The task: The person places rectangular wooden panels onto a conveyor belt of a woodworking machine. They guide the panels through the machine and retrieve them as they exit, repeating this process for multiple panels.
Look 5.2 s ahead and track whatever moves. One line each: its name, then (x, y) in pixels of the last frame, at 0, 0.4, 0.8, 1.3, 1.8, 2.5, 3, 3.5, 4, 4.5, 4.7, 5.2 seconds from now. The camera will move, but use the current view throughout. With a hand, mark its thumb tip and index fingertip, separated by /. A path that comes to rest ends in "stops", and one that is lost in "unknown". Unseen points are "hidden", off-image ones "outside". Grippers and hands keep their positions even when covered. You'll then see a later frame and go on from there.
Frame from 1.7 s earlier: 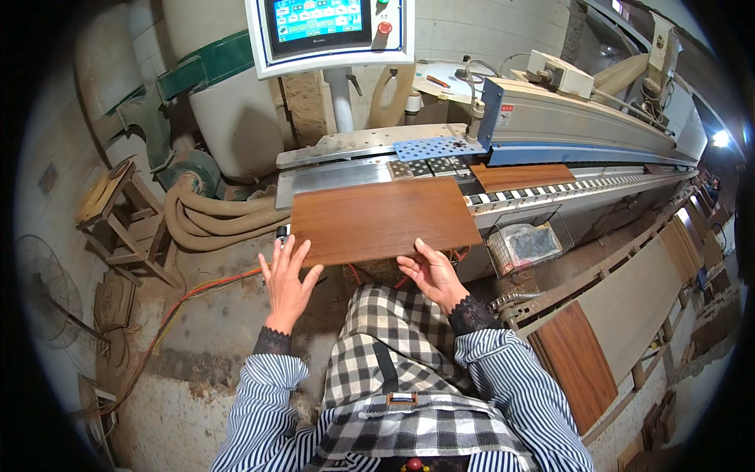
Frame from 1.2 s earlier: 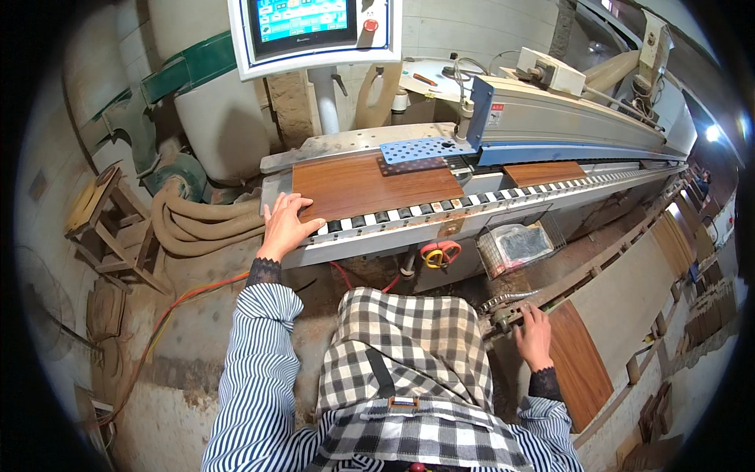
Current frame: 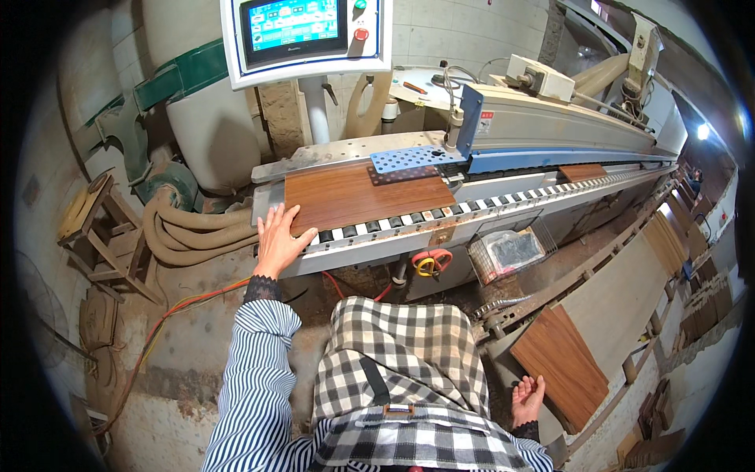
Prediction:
brown wooden panel: (367, 195) (368, 195) (370, 194) (376, 194) (423, 188) (580, 168) stops
brown wooden panel: (559, 363) (559, 363) (559, 363) (561, 362) (560, 364) (428, 256) (359, 209) (364, 195) stops
left hand: (314, 233)/(295, 208) (312, 233)/(294, 208) (311, 232)/(293, 207) (311, 231)/(293, 203) (370, 219)/(350, 188) (354, 316)/(339, 273) (305, 250)/(295, 230) (315, 232)/(300, 212) (317, 232)/(295, 206) (316, 233)/(292, 206) (315, 234)/(292, 206) (306, 234)/(287, 210)
right hand: (545, 376)/(534, 380) (550, 377)/(534, 379) (552, 380)/(536, 381) (560, 387)/(543, 388) (559, 394)/(550, 396) (444, 297)/(436, 295) (438, 287)/(429, 278) (525, 348)/(525, 336) (530, 377)/(520, 380) (553, 384)/(536, 381) stops

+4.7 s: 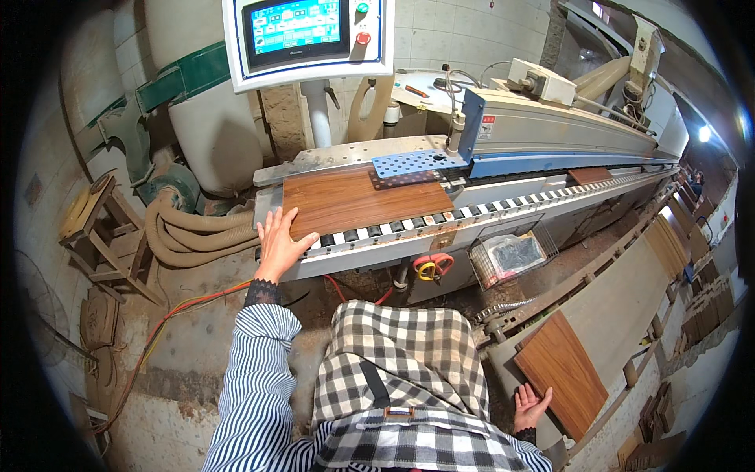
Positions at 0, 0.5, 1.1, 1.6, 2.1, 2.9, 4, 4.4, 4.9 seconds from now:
brown wooden panel: (366, 198) (367, 202) (378, 199) (425, 194) (611, 176) stops
brown wooden panel: (562, 373) (562, 373) (562, 370) (559, 369) (439, 266) (368, 203) (370, 206) (363, 204) (357, 201)
left hand: (315, 238)/(293, 210) (307, 238)/(288, 214) (318, 235)/(299, 210) (377, 225)/(359, 197) (373, 322)/(363, 279) (307, 235)/(296, 216) (296, 234)/(286, 214) (292, 239)/(277, 217) (294, 240)/(277, 218)
right hand: (554, 389)/(536, 386) (553, 390)/(533, 385) (565, 402)/(548, 402) (565, 399)/(560, 399) (464, 305)/(456, 304) (515, 350)/(519, 331) (536, 392)/(528, 391) (549, 397)/(535, 391) (552, 394)/(535, 390)

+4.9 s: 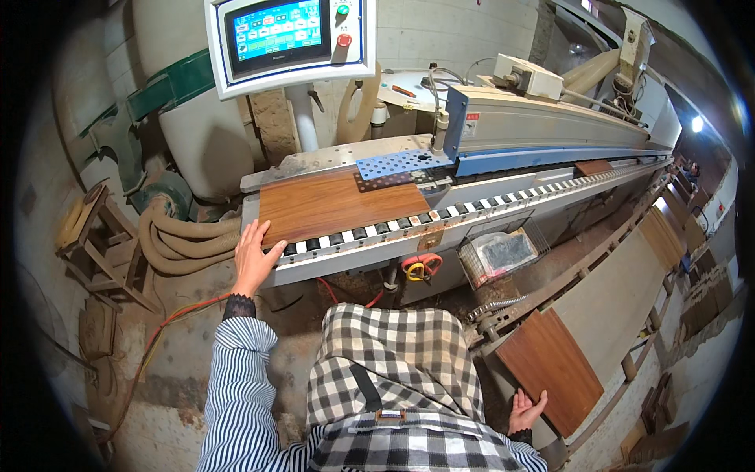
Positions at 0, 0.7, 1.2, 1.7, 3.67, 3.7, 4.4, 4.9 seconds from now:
brown wooden panel: (342, 204) (360, 204) (405, 199) (570, 175) stops
brown wooden panel: (547, 372) (547, 371) (543, 363) (410, 273) (342, 206) stops
left hand: (283, 245)/(265, 223) (298, 240)/(280, 215) (363, 224)/(342, 199) (347, 314)/(333, 271) (298, 241)/(278, 215) (298, 241)/(277, 215) (294, 242)/(270, 213) (281, 243)/(265, 215)
right hand: (548, 392)/(532, 388) (557, 402)/(542, 400) (557, 394)/(554, 393) (453, 302)/(447, 299) (550, 397)/(537, 395) stops

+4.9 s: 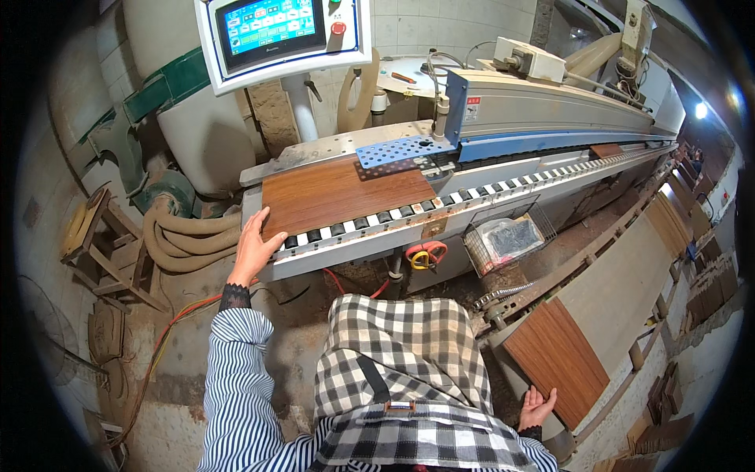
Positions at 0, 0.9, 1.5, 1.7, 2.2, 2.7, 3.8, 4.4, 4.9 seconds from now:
brown wooden panel: (347, 196) (409, 183) (619, 151) stops
brown wooden panel: (556, 361) (556, 357) (395, 246) (337, 240) (335, 196) (335, 195) (337, 196) (342, 197) (359, 193)
left hand: (283, 236)/(265, 209) (361, 215)/(344, 185) (347, 314)/(327, 272) (297, 289)/(281, 263) (304, 231)/(289, 213) (302, 233)/(286, 214) (303, 233)/(285, 211) (285, 237)/(270, 216) (303, 231)/(284, 203)
right hand: (558, 389)/(544, 386) (563, 385)/(558, 383) (431, 280)/(425, 280) (383, 258)/(373, 259) (509, 328)/(512, 309) (513, 366)/(512, 350) (546, 377)/(537, 375) (552, 389)/(539, 388) (554, 389)/(544, 388)

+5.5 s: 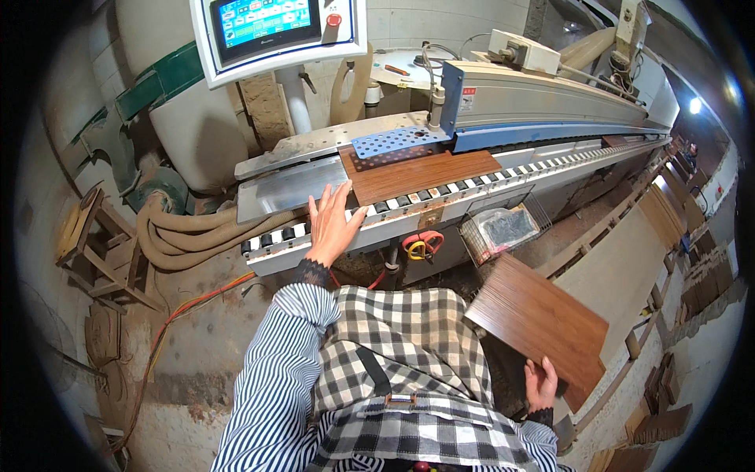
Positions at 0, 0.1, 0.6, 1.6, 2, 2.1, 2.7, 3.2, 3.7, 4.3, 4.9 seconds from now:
brown wooden panel: (422, 172) (561, 157) stops
brown wooden panel: (539, 320) (543, 317) (479, 276) (349, 183) stops
brown wooden panel: (586, 383) (586, 383) (586, 383) (586, 383) (586, 383) (586, 383) (554, 353) (562, 344) stops
left hand: (364, 213)/(348, 185) (366, 229)/(352, 199) (382, 330)/(372, 289) (287, 217)/(281, 201) (294, 223)/(280, 204) (295, 223)/(279, 204) (296, 226)/(277, 204) (291, 229)/(270, 204) (278, 231)/(264, 207) unknown
right hand: (548, 360)/(546, 355) (550, 354)/(548, 349) (519, 317)/(511, 309) (509, 340)/(517, 322) (514, 376)/(510, 377) (530, 373)/(518, 376) (565, 364)/(556, 364) (565, 369)/(559, 365) stops

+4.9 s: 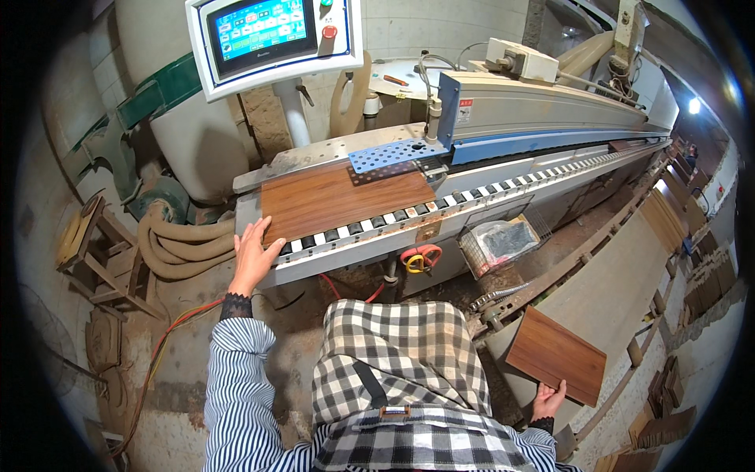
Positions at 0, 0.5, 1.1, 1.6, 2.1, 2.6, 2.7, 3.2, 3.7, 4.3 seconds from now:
brown wooden panel: (346, 199) (403, 186) (556, 160) stops
brown wooden panel: (557, 355) (557, 354) (485, 271) (321, 233) (317, 206) (322, 203) (321, 205) (327, 205) (328, 203) (317, 204)
wooden chair with gray seat: hidden hidden hidden hidden hidden hidden hidden (441, 462) (417, 459) (435, 458)
left hand: (282, 242)/(267, 219) (352, 222)/(334, 196) (356, 320)/(342, 277) (274, 292)/(264, 268) (287, 261)/(279, 229) (289, 266)/(285, 238) (289, 266)/(285, 238) (285, 263)/(281, 233) (286, 249)/(287, 220) (256, 271)/(265, 241)
right hand: (566, 380)/(558, 375) (564, 378)/(558, 377) (505, 320)/(500, 314) (346, 261)/(339, 278) (382, 247)/(382, 234) (408, 318)/(414, 304) (421, 342)/(427, 332) (400, 428)/(403, 426) (360, 427)/(365, 425) (297, 267)/(326, 250)

